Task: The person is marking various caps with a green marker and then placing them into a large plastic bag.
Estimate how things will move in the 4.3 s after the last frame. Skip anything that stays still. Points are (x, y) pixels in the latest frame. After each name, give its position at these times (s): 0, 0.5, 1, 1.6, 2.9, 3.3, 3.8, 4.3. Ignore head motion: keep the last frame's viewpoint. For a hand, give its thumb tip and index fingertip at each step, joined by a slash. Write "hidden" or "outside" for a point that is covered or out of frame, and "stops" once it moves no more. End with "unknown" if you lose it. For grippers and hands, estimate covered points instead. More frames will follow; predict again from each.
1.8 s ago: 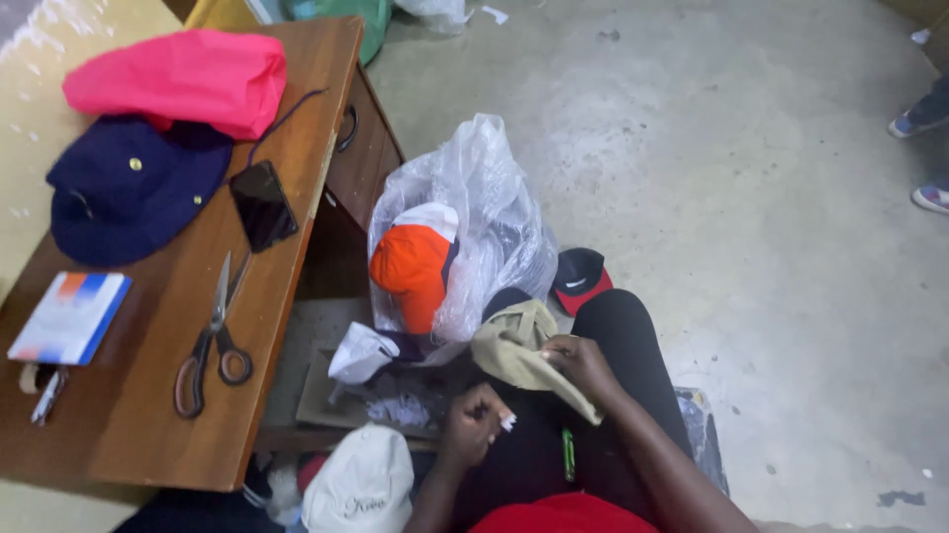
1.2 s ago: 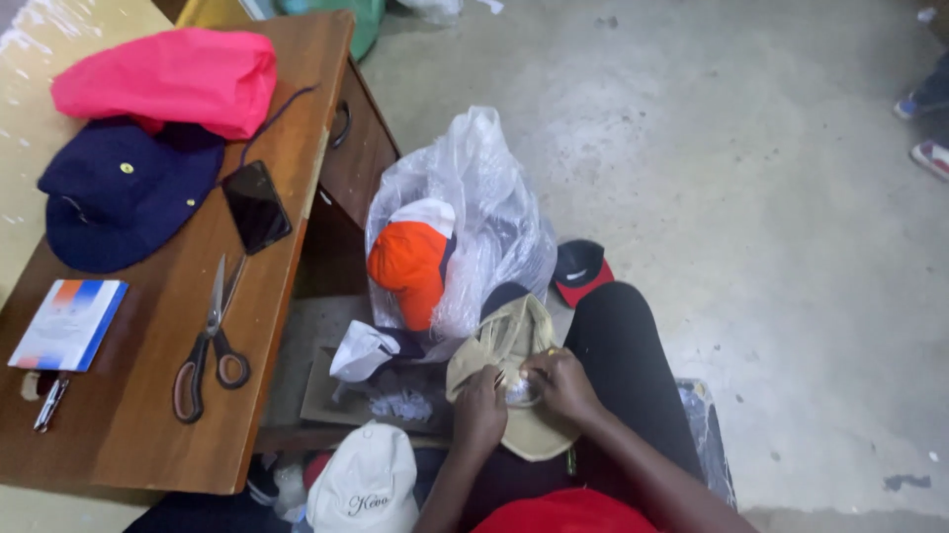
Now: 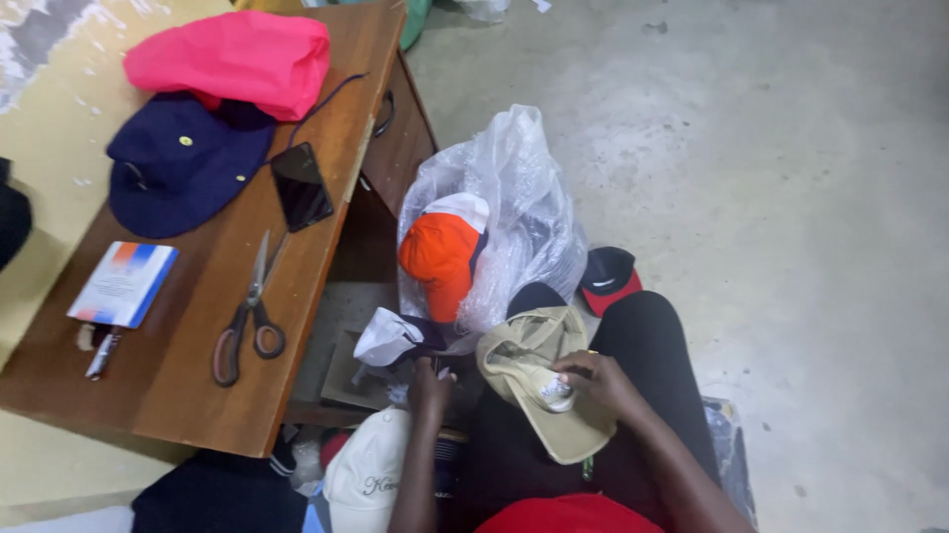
khaki baseball cap: (544, 378) (544, 381) (521, 386) (327, 521) (339, 488) stops
navy and white Warriors cap: (394, 338) (394, 338) (394, 338) (394, 338) (562, 403) (572, 383) (562, 389) (562, 389)
purple thread snips: hidden hidden hidden hidden hidden hidden (534, 417) (522, 396)
left hand: (452, 376)/(432, 363) (484, 354)/(482, 358) (479, 367)/(483, 365) (397, 453)/(397, 452) (539, 337)/(524, 347) (533, 360)/(540, 334) (531, 417)/(542, 385) (521, 413)/(541, 391)
right hand: (560, 377)/(554, 368) (556, 386)/(553, 380) (568, 360)/(560, 356) (577, 356)/(572, 357) (649, 432)/(579, 418) (621, 389)/(601, 380) (606, 391)/(584, 370) (604, 385)/(580, 368)

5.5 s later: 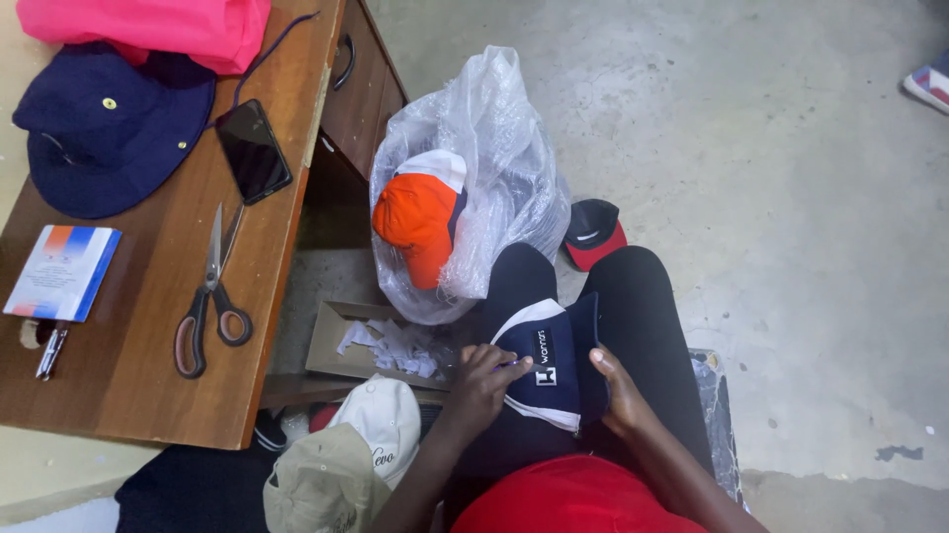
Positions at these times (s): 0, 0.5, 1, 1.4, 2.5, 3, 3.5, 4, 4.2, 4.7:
navy and white Warriors cap: (549, 363) (547, 363) (547, 363) (552, 367) (544, 359) (543, 361) (544, 364) (550, 364) (551, 342) (549, 347)
left hand: (508, 370)/(532, 362) (509, 374)/(528, 361) (511, 374)/(530, 364) (513, 381)/(536, 368) (519, 382)/(523, 362) (517, 374)/(518, 371) (516, 377)/(520, 368) (524, 380)/(528, 366) (522, 375)/(521, 355) (519, 371)/(518, 351)
right hand: (588, 351)/(562, 336) (590, 355)/(561, 332) (586, 358)/(554, 335) (619, 349)/(570, 363) (581, 384)/(551, 349) (583, 386)/(556, 352) (581, 397)/(552, 355) (588, 376)/(558, 352) (596, 430)/(552, 362) (593, 433)/(550, 360)

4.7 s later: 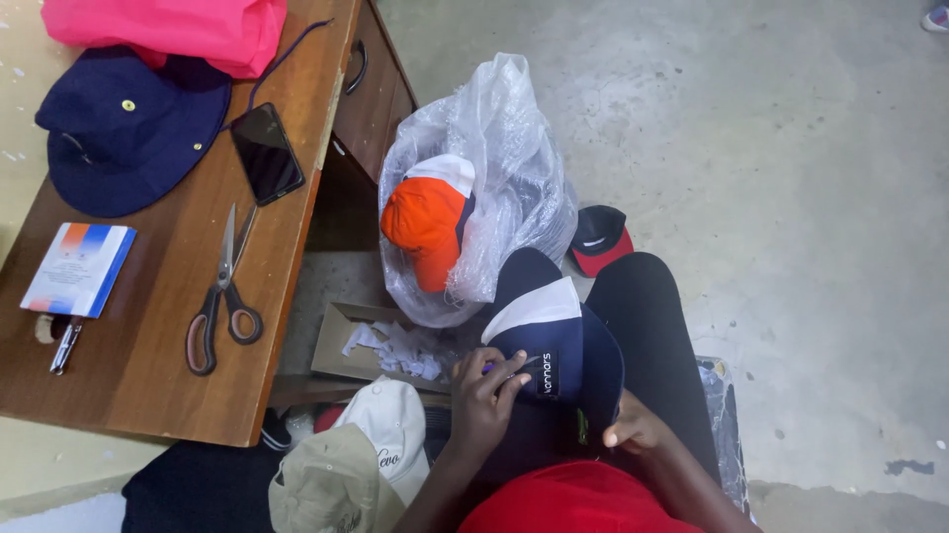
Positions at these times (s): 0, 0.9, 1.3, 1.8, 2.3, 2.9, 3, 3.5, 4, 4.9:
right hand: (599, 438)/(556, 365) (596, 441)/(560, 361) (591, 444)/(557, 360) (600, 441)/(560, 361) (600, 426)/(567, 354) (597, 432)/(564, 353) (596, 432)/(562, 357) (595, 433)/(562, 356) (590, 435)/(559, 363) (600, 415)/(575, 354)

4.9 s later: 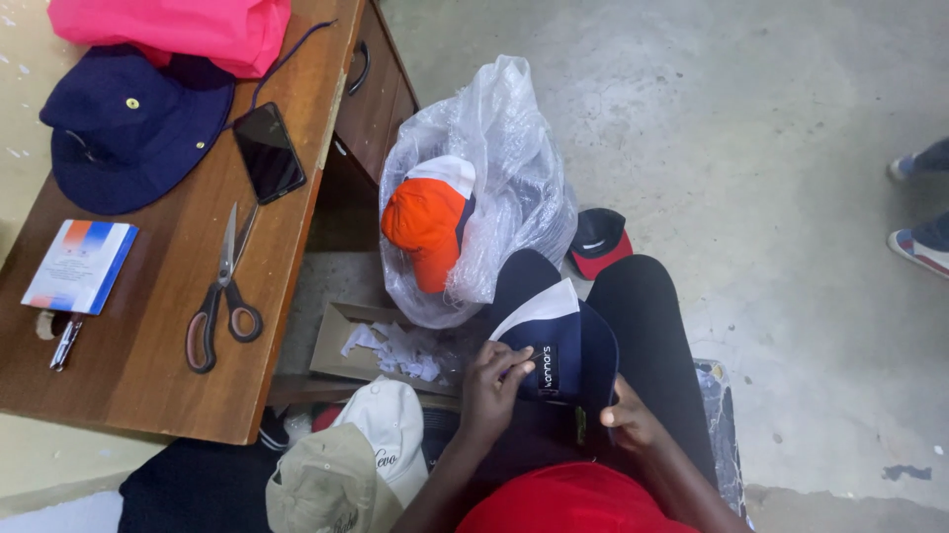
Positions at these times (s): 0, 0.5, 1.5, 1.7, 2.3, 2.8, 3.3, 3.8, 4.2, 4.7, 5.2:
navy and white Warriors cap: (555, 351) (553, 351) (555, 351) (554, 353) (556, 354) (557, 352) (588, 330) (629, 322) (616, 321) (604, 320) (594, 331)
purple thread snips: hidden (507, 373) (509, 371) (510, 372) (511, 371) (478, 352) (239, 369) (226, 389) stops
green lighter: (580, 425) (580, 425) (580, 425) (580, 425) (580, 425) (580, 425) (580, 425) (559, 405) (543, 389) (524, 370) (535, 351)
left hand: (529, 366)/(532, 350) (531, 379)/(534, 363) (532, 375)/(535, 363) (536, 374)/(536, 360) (533, 378)/(535, 363) (490, 358)/(489, 336) (243, 372)/(229, 362) (599, 420)/(585, 406) (584, 415)/(593, 394) (524, 373)/(543, 358) (526, 334)/(546, 365)
right hand: (598, 415)/(574, 355) (596, 406)/(571, 356) (602, 402)/(585, 358) (602, 401)/(573, 353) (609, 368)/(573, 350) (602, 378)/(578, 353) (644, 371)/(622, 340) (665, 397)/(639, 355) (642, 378)/(613, 336) (623, 413)/(617, 364) (608, 430)/(601, 359)

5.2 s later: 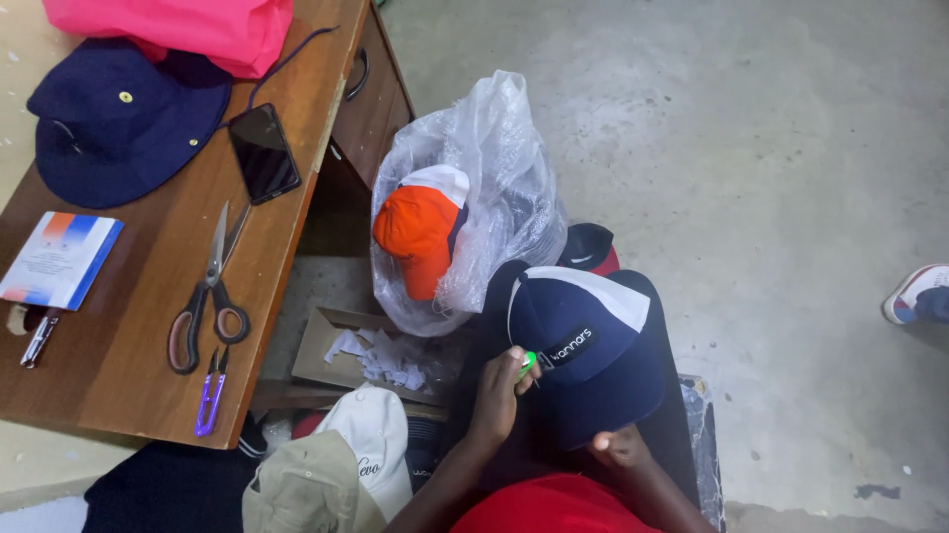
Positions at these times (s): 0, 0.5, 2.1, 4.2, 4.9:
left hand: (516, 348)/(535, 381) (534, 374)/(541, 360) (518, 357)/(532, 385) (518, 357)/(530, 386) (501, 356)/(528, 375)
right hand: (595, 447)/(588, 376) (603, 431)/(595, 369) outside/(564, 477) unknown

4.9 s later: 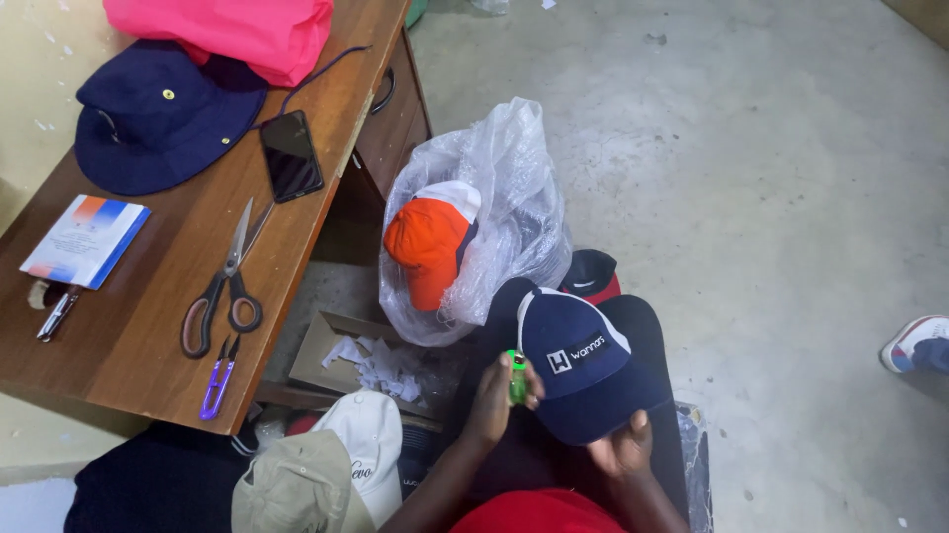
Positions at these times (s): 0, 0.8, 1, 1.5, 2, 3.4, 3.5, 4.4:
navy and white Warriors cap: (583, 361) (477, 390) (358, 492) (333, 478) stops
purple thread snips: (220, 379) (220, 379) (220, 379) (220, 379) (220, 379) (440, 288) (441, 285) (467, 398)
green lighter: (516, 378) (406, 344) (342, 402) (282, 400) (176, 359) (171, 380) stops
orange cap stacked with navy-white cap: (429, 243) (429, 243) (429, 243) (429, 243) (429, 243) (437, 217) (434, 216) (508, 296)
left hand: (510, 359)/(534, 380) (429, 349)/(420, 346) (357, 422)/(360, 392) (266, 419)/(272, 410) (223, 359)/(184, 349) (440, 256)/(438, 263) (438, 254)/(437, 270) (476, 363)/(464, 371)
right hand: (637, 415)/(607, 369) (542, 464)/(527, 422) (522, 449)/(503, 430) (525, 421)/(511, 416) (528, 420)/(516, 415) (532, 390)/(527, 401) (531, 391)/(527, 402) (610, 352)/(569, 352)

